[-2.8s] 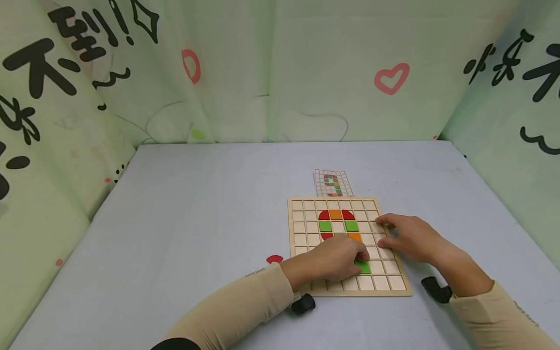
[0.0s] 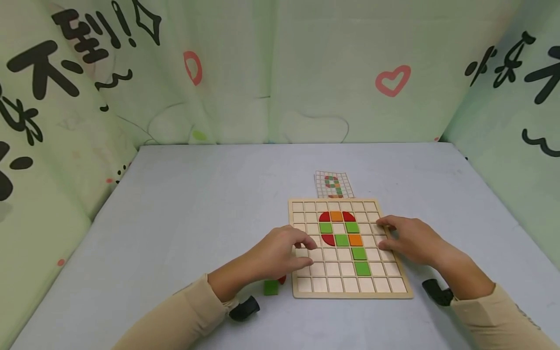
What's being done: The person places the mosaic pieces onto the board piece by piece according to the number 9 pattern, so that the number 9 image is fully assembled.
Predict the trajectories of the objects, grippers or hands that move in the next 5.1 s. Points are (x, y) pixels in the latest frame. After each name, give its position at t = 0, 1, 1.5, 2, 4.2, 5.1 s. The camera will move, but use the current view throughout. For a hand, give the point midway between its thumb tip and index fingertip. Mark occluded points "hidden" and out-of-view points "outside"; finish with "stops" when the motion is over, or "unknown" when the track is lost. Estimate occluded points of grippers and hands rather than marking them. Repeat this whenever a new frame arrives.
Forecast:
red quarter-circle mosaic piece: (282, 280) (282, 280) (282, 280) (282, 280) (282, 274) (281, 264)
green square mosaic piece: (271, 287) (271, 287) (271, 287) (271, 287) (274, 273) hidden
left hand: (321, 254) (298, 255) (292, 266) (285, 272) (292, 275) (289, 266)

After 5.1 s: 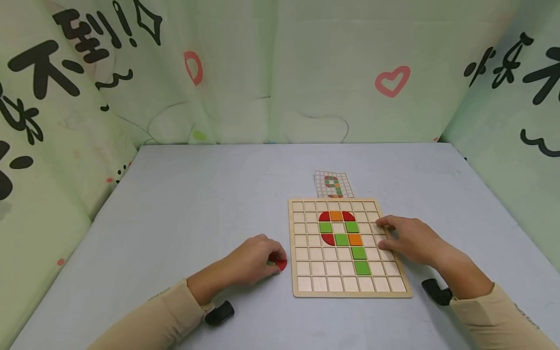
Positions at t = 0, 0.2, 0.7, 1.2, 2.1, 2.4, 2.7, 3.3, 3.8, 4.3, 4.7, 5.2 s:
red quarter-circle mosaic piece: (281, 263) (281, 263) (282, 258) (281, 255) (320, 266) (333, 272) (339, 274) (349, 271) (355, 267) (360, 273) (361, 277) (363, 277)
left hand: (289, 265) (289, 263) (290, 258) (290, 255) (325, 266) (339, 271) (346, 274) (355, 269) (361, 265) (366, 270) (366, 274) (368, 276)

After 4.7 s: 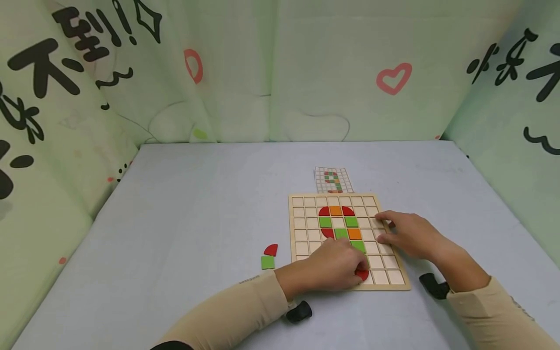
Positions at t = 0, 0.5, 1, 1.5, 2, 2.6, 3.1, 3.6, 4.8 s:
left hand: (367, 272) (368, 274) (369, 272) (369, 277) (368, 276) (365, 274) (352, 268) (332, 258) (282, 248)

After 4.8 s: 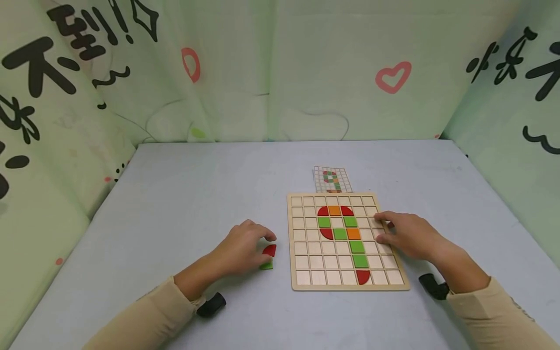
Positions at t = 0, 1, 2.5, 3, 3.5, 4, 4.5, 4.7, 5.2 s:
green square mosaic piece: (266, 263) (266, 262) (265, 260) (269, 259) (277, 258) (292, 262) (308, 265) (315, 265) (333, 268)
left hand: (281, 248) (275, 255) (273, 259) (275, 259) (284, 259) (298, 261) (313, 265) (319, 265) (338, 266)

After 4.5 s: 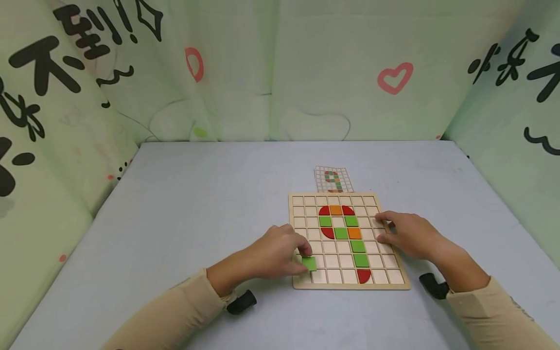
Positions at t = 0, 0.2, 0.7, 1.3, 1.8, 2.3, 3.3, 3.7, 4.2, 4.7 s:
green square mosaic piece: (309, 263) (316, 263) (334, 266) (344, 270) (349, 274) stops
left hand: (314, 263) (320, 264) (339, 265) (350, 268) (355, 271) (355, 272) (358, 273) (357, 274) (355, 277) (348, 271)

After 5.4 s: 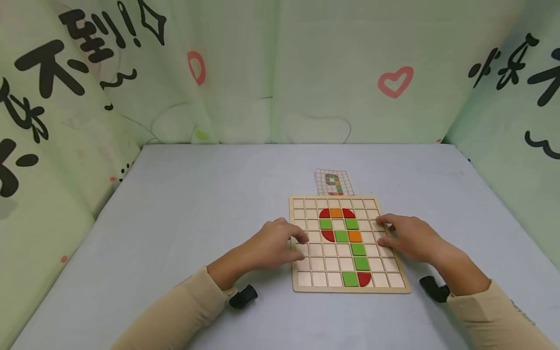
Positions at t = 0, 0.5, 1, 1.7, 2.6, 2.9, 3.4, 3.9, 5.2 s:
red quarter-circle mosaic piece: (273, 249) (273, 249) (273, 248) (273, 247) (273, 247) (273, 249) (273, 250) (273, 247) (312, 257)
left hand: (312, 250) (289, 245) (285, 247) (285, 246) (285, 249) (282, 248) (283, 248) (285, 248) (324, 258)

